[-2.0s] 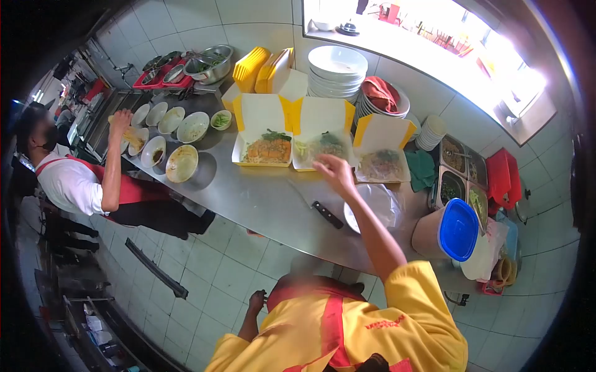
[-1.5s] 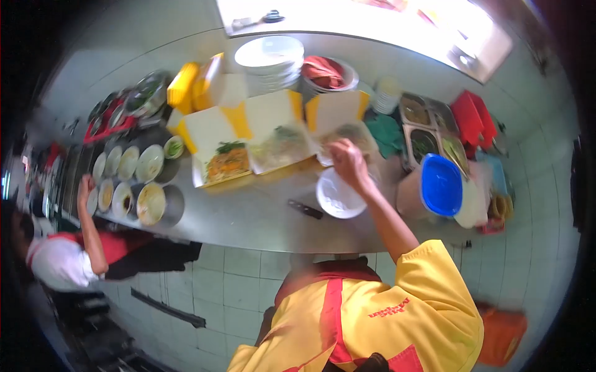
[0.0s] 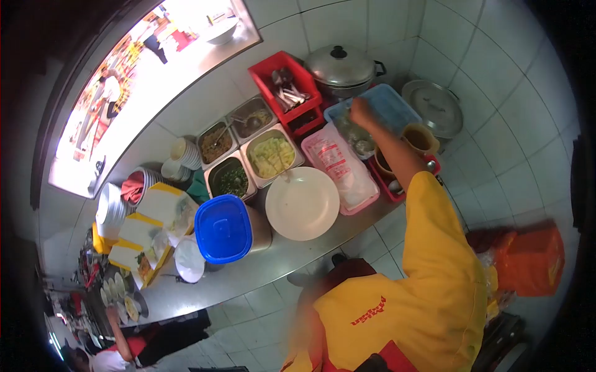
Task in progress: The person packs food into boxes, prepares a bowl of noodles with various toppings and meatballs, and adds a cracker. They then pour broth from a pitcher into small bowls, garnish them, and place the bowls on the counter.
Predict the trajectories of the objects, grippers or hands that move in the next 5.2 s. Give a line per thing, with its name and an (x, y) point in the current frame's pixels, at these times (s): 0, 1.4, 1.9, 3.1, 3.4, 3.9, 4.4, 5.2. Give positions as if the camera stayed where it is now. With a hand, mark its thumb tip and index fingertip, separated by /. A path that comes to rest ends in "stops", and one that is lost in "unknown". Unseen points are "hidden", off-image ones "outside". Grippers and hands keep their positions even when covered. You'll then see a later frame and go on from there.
clear plastic liner sheet: (182, 216) (177, 227) (183, 219) stops
small clear pickle packet: (352, 126) (144, 232) hidden hidden hidden hidden hidden hidden
left hand: (284, 310)/(287, 309) (228, 318)/(232, 319) (236, 328)/(243, 328) (315, 297)/(312, 294) (368, 297)/(362, 296) (394, 315)/(388, 318) (394, 312)/(391, 313) (362, 301)/(362, 299)
right hand: (351, 106)/(353, 105) (146, 231)/(148, 229) (128, 245)/(130, 244) (356, 276)/(355, 269) (362, 281)/(360, 275) (333, 278)/(326, 279) (306, 215)/(303, 213) (329, 250)/(326, 249)

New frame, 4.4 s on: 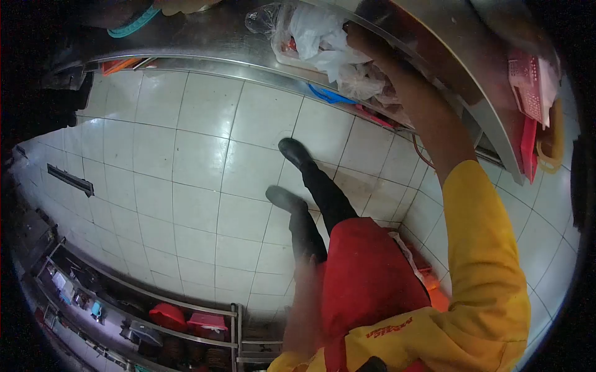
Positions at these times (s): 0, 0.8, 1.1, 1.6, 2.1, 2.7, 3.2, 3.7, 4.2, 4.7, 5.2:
small red sauce packet: hidden (395, 92) (304, 168) (292, 207) (298, 202) (301, 208) (299, 209) (248, 221) hidden hidden hidden
left hand: (314, 252)/(305, 247) (310, 212)/(306, 207) (282, 151)/(301, 137) (271, 187)/(287, 192) (278, 178)/(293, 183) (283, 182)/(296, 187) (275, 184)/(291, 193) (219, 203)/(235, 207) unknown
right hand: (345, 26)/(342, 22) (413, 85)/(404, 77) (313, 172)/(310, 159) (348, 32)/(351, 25) (318, 47)/(324, 42) (321, 44)/(325, 39) (348, 57)/(353, 53) (351, 81)/(355, 84) unknown

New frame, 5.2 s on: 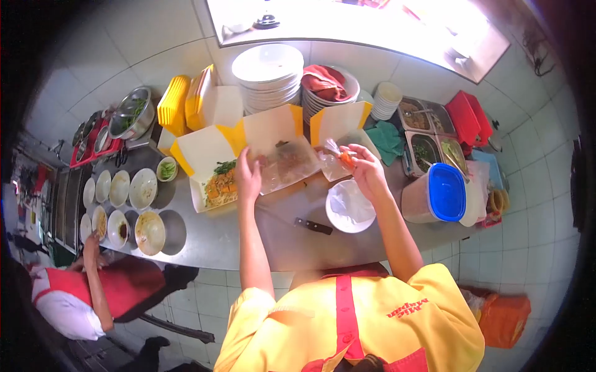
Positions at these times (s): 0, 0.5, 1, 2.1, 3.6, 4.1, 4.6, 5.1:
small red sauce packet: (255, 170) (263, 163) (268, 163) stops
small red sauce packet: (345, 156) (326, 152) stops
left hand: (258, 159)/(248, 145) (261, 162)/(252, 160) (252, 168)/(248, 173) (265, 169)/(256, 163) (412, 313)/(397, 314) (411, 315)/(398, 317) stops
right hand: (355, 156)/(351, 144) (296, 149)/(302, 138) (354, 167)/(357, 162) (377, 158)/(381, 154) (414, 240)/(412, 237) (405, 226)/(407, 222) (400, 232)/(399, 229) (404, 231)/(403, 227)

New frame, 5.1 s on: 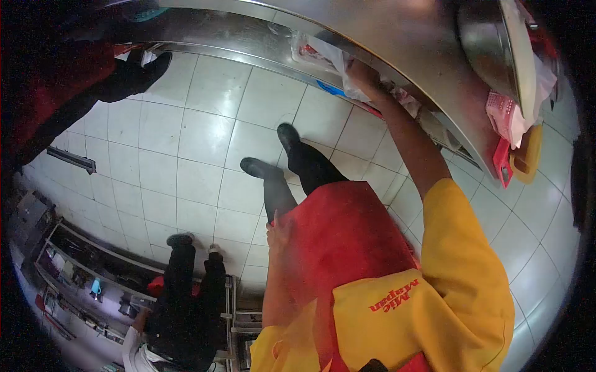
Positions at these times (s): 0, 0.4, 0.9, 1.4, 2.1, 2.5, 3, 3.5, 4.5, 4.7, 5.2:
small red sauce packet: hidden hidden hidden hidden hidden (335, 154) (69, 47) hidden hidden hidden hidden
left hand: (291, 216)/(275, 208) (288, 216)/(273, 208) (275, 215)/(262, 207) (262, 202)/(254, 192) (248, 196)/(240, 186) (225, 149)/(218, 134) (152, 124)/(144, 105) (130, 125)/(136, 113) (130, 121)/(129, 124) (110, 101)/(109, 106) unknown
right hand: (347, 58)/(349, 55) (345, 50)/(349, 48) (353, 63)/(357, 62) (371, 89)/(369, 79) (379, 75)/(382, 78) (329, 147)/(320, 141) (68, 43)/(67, 50) unknown

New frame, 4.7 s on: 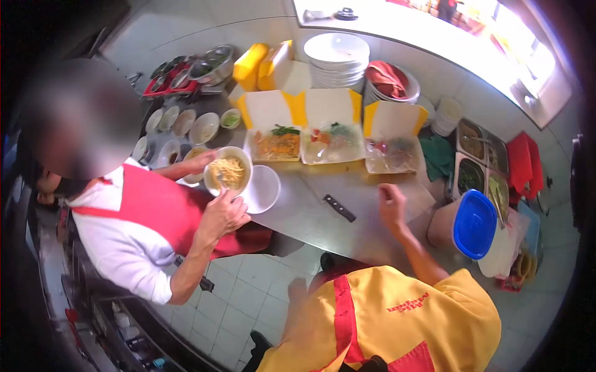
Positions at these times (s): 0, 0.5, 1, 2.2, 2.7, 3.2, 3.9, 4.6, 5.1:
clear plastic sheet: (414, 198) (400, 218) (395, 212) (413, 202) (352, 221) (398, 199) (383, 219) (352, 180) (309, 160)
clear plastic sheet: hidden hidden hidden hidden (500, 224) (518, 232) (505, 225) hidden hidden
left hand: (306, 278)/(301, 278) (266, 121)/(255, 120) (263, 110)/(255, 105) (416, 207)/(411, 207) (361, 177)/(366, 187) (407, 167)/(409, 168) (433, 196)/(432, 196) (343, 196)/(340, 180) (321, 206)/(318, 206)
right hand: (382, 188)/(382, 185) (401, 225)/(401, 226) (404, 210)/(402, 216) (410, 211)/(419, 215) (533, 242)/(538, 237) (542, 233)/(542, 227) (517, 236)/(523, 234) (369, 150)/(363, 135) (317, 131)/(321, 126)

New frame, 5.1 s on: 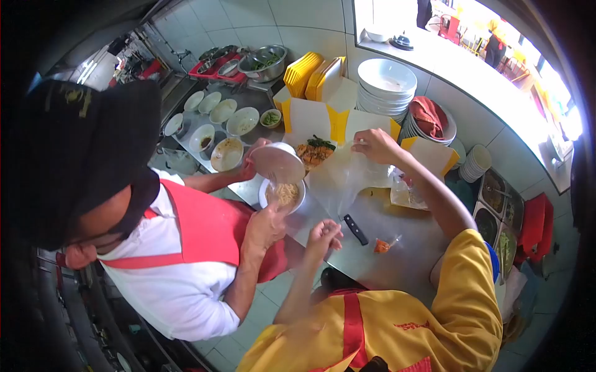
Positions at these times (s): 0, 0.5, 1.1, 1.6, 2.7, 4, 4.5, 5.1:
clear plastic sheet: (340, 179) (315, 158) (310, 162) (313, 154) stops
left hand: (340, 226)/(338, 225) (322, 250)/(324, 252) (315, 257)/(316, 259) (324, 254)/(326, 254) (296, 213)/(296, 213) (292, 211)/(300, 210) (316, 257)/(313, 250) (297, 287)/(288, 275)
right hand: (354, 154)/(358, 150) (318, 131)/(323, 135) (296, 151)/(292, 147) (371, 204)/(373, 200) (344, 267)/(345, 266) (386, 276)/(390, 274) (385, 270)/(389, 271) (321, 280)/(322, 278)

